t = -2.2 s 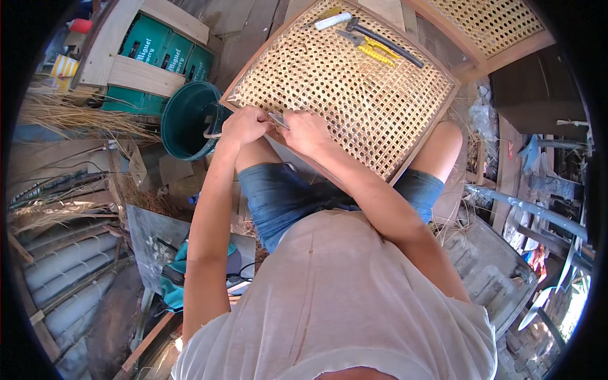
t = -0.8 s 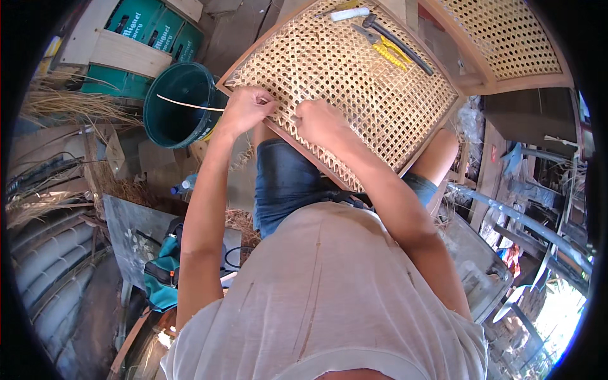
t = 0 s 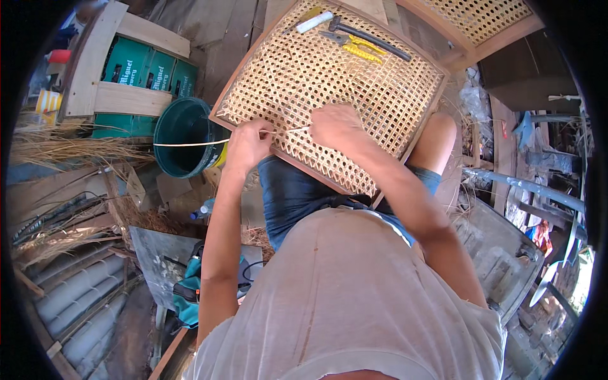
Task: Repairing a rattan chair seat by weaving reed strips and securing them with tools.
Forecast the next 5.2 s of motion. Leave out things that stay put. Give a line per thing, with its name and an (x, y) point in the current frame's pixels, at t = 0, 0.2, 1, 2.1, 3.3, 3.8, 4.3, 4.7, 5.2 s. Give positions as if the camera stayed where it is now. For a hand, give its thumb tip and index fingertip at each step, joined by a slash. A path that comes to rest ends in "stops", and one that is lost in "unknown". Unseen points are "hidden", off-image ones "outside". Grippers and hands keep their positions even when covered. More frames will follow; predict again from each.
thin rattan strip: (220, 142) (229, 149) (272, 134) (329, 127) (337, 119) (341, 117) (341, 117) (342, 117) (362, 111)
left hand: (270, 135)/(270, 129) (269, 136)/(271, 131) (191, 168)/(190, 168) (254, 132)/(260, 136) (263, 160)/(269, 161) (265, 160)/(270, 160) (265, 162)/(269, 160) (258, 161)/(263, 160) (259, 132)/(259, 128)
right hand: (320, 128)/(325, 130) (357, 117)/(364, 117) (358, 115)/(350, 106) (259, 134)/(259, 131) (263, 137)/(272, 134) (269, 138)/(270, 130) (270, 139)/(271, 132) (268, 136)/(268, 133) (314, 127)/(316, 123)

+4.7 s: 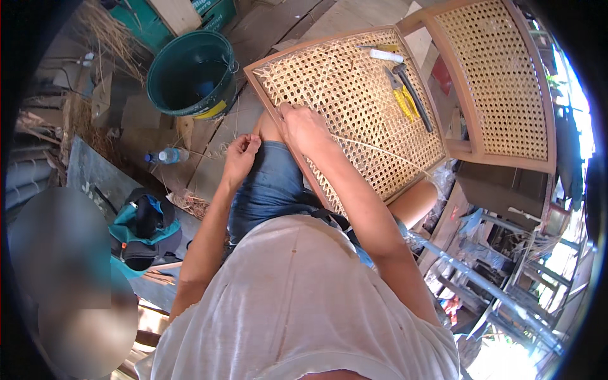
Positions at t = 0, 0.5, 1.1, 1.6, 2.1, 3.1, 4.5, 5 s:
thin rattan strip: (366, 145) (372, 147) (300, 131) (303, 132) (365, 153) (374, 147) stops
small knife: hidden hidden hidden hidden (436, 201) (366, 217) (492, 317) (456, 325)
black-framed eyeglasses: hidden hidden hidden hidden hidden hidden (501, 334) (454, 308)
left hand: (257, 137)/(260, 138) (286, 112)/(286, 108) (271, 116)/(268, 115) (266, 111)/(264, 109) (265, 104)/(263, 101) (426, 136)/(420, 126) (528, 322)/(524, 321) (457, 305)/(460, 303)
right hand: (290, 121)/(289, 117) (335, 138)/(336, 135) (337, 143)/(338, 145) (347, 146)/(344, 144) (432, 202)/(433, 203) (360, 222)/(357, 216) (484, 362)/(487, 354) (473, 333)/(469, 320)

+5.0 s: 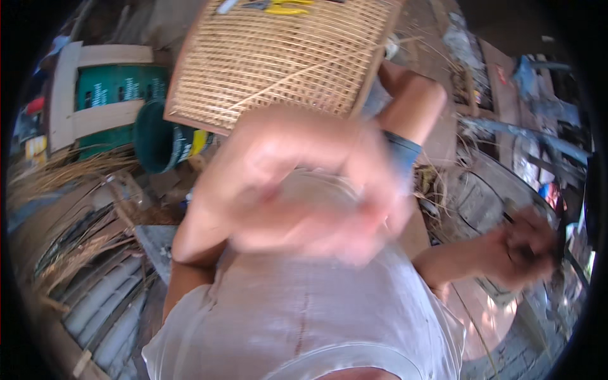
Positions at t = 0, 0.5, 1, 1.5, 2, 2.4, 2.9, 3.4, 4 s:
small knife: (521, 253) (507, 201) (498, 189) (484, 181) (418, 151) (417, 145) (417, 142) (419, 144) (425, 145)
black-framed eyeglasses: (508, 218) (456, 169) (449, 165) (434, 159) (398, 138) (392, 132) (390, 128) (393, 130) (410, 131)
left hand: (356, 262)/(389, 250) (195, 344)/(203, 345) (176, 264)/(204, 254) (200, 181)/(240, 195) (274, 108)/(318, 148) (284, 97)/(334, 144) (384, 85)/(435, 157) (379, 90)/(455, 180) (218, 209)/(386, 250)
right hand: (554, 264)/(541, 237) (516, 176)/(502, 161) (504, 162)/(490, 150) (486, 155)/(474, 147) (434, 128)/(424, 127) (428, 121)/(418, 121) (422, 120)/(412, 120) (421, 121)/(411, 121) (431, 122)/(420, 120)

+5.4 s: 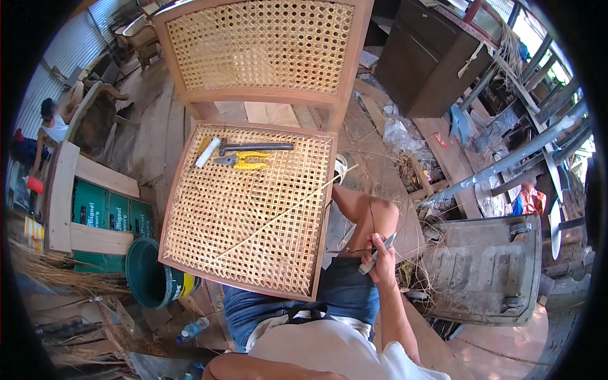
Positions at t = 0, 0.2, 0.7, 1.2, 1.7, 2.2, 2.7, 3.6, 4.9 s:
small knife: (377, 254) (378, 257) (395, 274) (362, 336) outside (369, 339) (354, 310) hidden (392, 341)
black-framed eyeglasses: (350, 251) (350, 254) (345, 291) (285, 356) outside (278, 367) (265, 344) outside hidden
left hand: outside outside (225, 323)/(226, 287) (222, 349)/(217, 337) unknown
right hand: (377, 235)/(372, 238) (377, 237)/(372, 241) (384, 261)/(370, 261) (336, 326)/(329, 306) outside (333, 335)/(330, 318) (338, 311)/(336, 292) outside outside

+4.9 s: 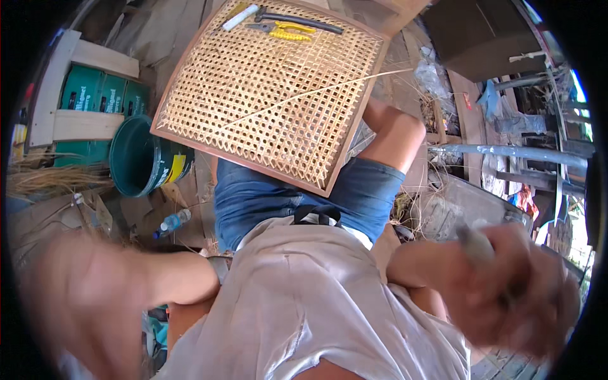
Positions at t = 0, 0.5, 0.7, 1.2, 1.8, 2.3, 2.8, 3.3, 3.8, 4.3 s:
thin rattan strip: (309, 93) (335, 92) (292, 69) (190, 92) (214, 144) (215, 145) (219, 146) (244, 119) (240, 129) (286, 99)
small knife: (477, 247) (322, 155) (284, 158) (233, 147) (231, 126) (236, 129) (238, 129) (280, 105) (264, 121) (356, 69)
left hand: (64, 278)/(60, 288) (270, 115)/(270, 110) (236, 92)/(242, 99) (179, 100)/(184, 100) (209, 123)/(206, 125) (212, 125)/(209, 125) (217, 132)/(217, 132) (231, 128)/(216, 133) (224, 134)/(217, 135) (222, 131)/(221, 131)
right hand: (538, 334)/(531, 340) (318, 169)/(312, 168) (282, 168)/(280, 150) (238, 153)/(233, 127) (245, 130)/(248, 130) (245, 128)/(249, 126) (236, 132)/(248, 124) (274, 117)/(278, 116) (269, 125)/(267, 122) (357, 71)/(357, 64)

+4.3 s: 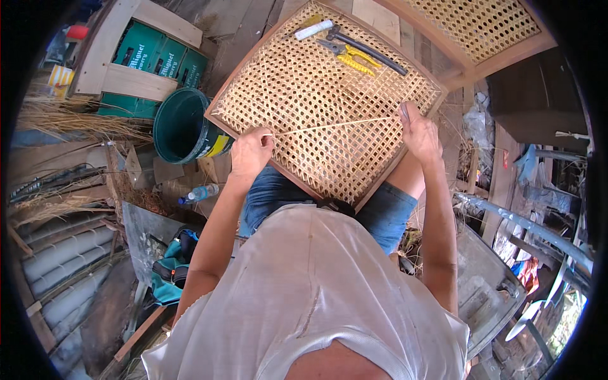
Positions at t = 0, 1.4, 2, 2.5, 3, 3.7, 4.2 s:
thin rattan strip: (334, 125) (184, 84) (275, 130) (267, 144) (271, 141) (285, 131) (290, 133)
small knife: (405, 114) (279, 144) (291, 133) (283, 132) (290, 136) (289, 126) (314, 135)
left hand: (269, 136)/(268, 135) (165, 19)/(187, 1) (268, 128)/(263, 127) (267, 128)/(260, 127) (271, 129)/(268, 125) (281, 131)/(270, 128) (280, 137)/(267, 129)
right hand: (405, 116)/(408, 109) (282, 153)/(284, 127) (303, 138)/(304, 140) (294, 142)/(296, 142) (299, 138)/(301, 136) (296, 140)/(300, 133) (302, 144)/(303, 138)

